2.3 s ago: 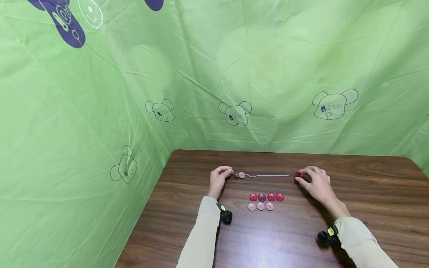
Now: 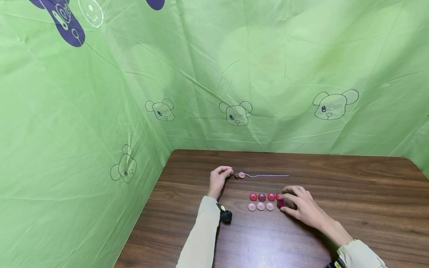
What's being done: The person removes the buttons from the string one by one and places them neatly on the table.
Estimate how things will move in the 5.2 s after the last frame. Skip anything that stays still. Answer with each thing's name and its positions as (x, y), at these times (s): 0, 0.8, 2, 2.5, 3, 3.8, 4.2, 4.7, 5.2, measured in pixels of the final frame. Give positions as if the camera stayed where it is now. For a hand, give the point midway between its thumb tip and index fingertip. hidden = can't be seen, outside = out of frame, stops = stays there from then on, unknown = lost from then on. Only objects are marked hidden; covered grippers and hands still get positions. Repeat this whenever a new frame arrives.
thin lilac string: (261, 175) (261, 175) (260, 175) (260, 175) (257, 176) (251, 176) (250, 175) (273, 176) (272, 175)
right hand: (280, 205) (278, 208) (272, 199) (264, 190) (258, 184) (250, 178) (246, 178) (242, 175) (240, 176)

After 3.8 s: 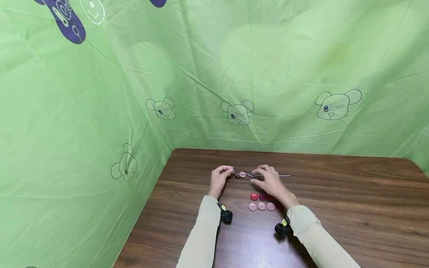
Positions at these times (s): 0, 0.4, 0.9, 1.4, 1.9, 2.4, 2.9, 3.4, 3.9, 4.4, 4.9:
light pink button: (243, 174) (243, 174) (242, 175) (242, 174) (243, 175) (247, 174) (251, 174) (253, 175) (257, 174) (261, 174) (264, 174)
thin lilac string: (252, 176) (251, 175) (274, 175) (273, 175) (273, 175) (276, 175) (247, 174) (249, 174) (252, 174) (255, 174) (258, 174)
right hand: (251, 178) (247, 177) (243, 174) (241, 175) (242, 175) (246, 175) (250, 176) (252, 176) (256, 176) (260, 176) (263, 176)

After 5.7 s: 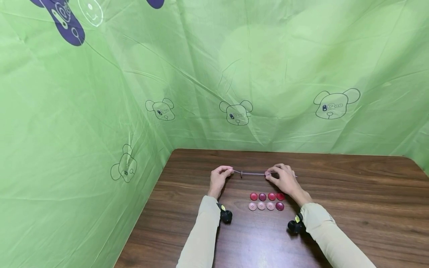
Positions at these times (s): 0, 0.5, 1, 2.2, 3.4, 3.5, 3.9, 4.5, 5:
light pink button: (267, 174) (270, 174) (274, 174) (284, 173) (293, 172) (295, 172) (297, 172) (301, 172) (305, 173)
right hand: (267, 176) (270, 176) (274, 176) (284, 175) (294, 173) (294, 173) (298, 173) (303, 172) (305, 174)

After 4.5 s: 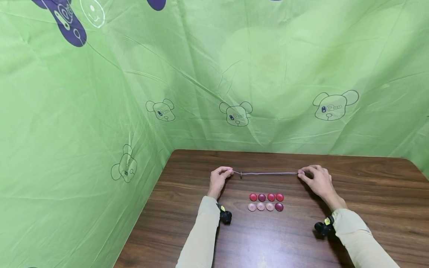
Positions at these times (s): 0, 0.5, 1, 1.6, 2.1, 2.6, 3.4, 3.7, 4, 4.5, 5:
light pink button: (300, 173) (304, 174) (299, 179) (291, 187) (290, 193) (290, 196) stops
thin lilac string: (265, 173) (259, 175) (258, 175) (259, 175) (259, 175) (259, 175) (259, 175) (258, 175) (258, 175) (257, 175) (251, 178)
right hand: (302, 173) (304, 175) (299, 180) (291, 189) (289, 195) (289, 197) (288, 197) (287, 194) (280, 188) (265, 181) (251, 179)

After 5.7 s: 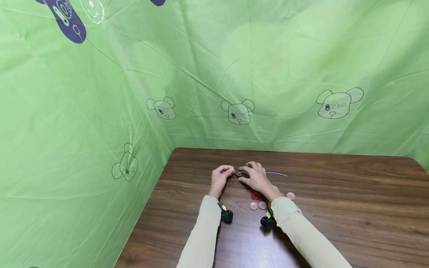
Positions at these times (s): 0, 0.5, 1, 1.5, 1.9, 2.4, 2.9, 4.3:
dark brown button: (239, 174) (238, 173) (240, 172) (246, 172) (249, 171) (254, 171) (260, 171) (276, 169)
thin lilac string: (271, 173) (269, 172) (270, 172) (243, 171) (245, 171) (250, 170) (255, 170) (262, 170)
right hand: (238, 175) (236, 174) (238, 174) (245, 173) (247, 173) (252, 173) (259, 172) (274, 171)

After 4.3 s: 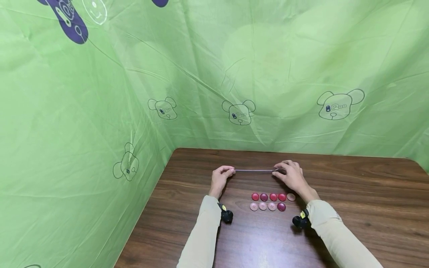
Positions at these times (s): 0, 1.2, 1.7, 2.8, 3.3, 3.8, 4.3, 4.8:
dark brown button: (276, 170) (288, 170) (293, 170) (301, 170) (304, 171) (306, 171) (301, 178) (293, 189)
right hand: (274, 171) (287, 171) (293, 172) (301, 171) (304, 171) (307, 172) (300, 180) (293, 191)

